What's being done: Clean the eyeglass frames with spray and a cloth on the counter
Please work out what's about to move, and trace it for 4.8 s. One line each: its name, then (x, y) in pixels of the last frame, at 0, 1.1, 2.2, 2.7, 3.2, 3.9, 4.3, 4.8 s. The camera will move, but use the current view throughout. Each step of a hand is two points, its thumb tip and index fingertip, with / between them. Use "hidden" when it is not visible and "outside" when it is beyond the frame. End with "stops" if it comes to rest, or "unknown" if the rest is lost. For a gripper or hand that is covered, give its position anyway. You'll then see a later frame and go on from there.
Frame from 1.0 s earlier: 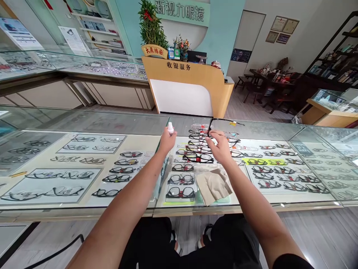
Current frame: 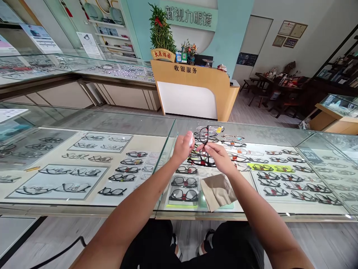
small white spray bottle: (190, 142) (192, 146) (178, 134) stops
black eyeglasses with yellow tag: (206, 139) (213, 138) (223, 133) (226, 132) (226, 131) (225, 132) (226, 132) (217, 139)
beige cleaning cloth: (218, 191) (218, 191) (218, 191) (218, 191) (218, 191) (217, 190) (212, 181) (195, 142)
left hand: (191, 129)/(191, 148) (202, 138)/(195, 153) (185, 139)/(179, 132) (199, 145)/(193, 140) (219, 187)/(215, 172) (208, 187)/(207, 178) (215, 182)/(208, 179) (193, 135)/(196, 134)
right hand: (205, 145)/(198, 151) (215, 137)/(206, 141) (226, 130)/(216, 134) (229, 129)/(220, 132) (229, 129)/(220, 132) (227, 130)/(219, 133) (228, 130)/(220, 133) (220, 137)/(212, 144)

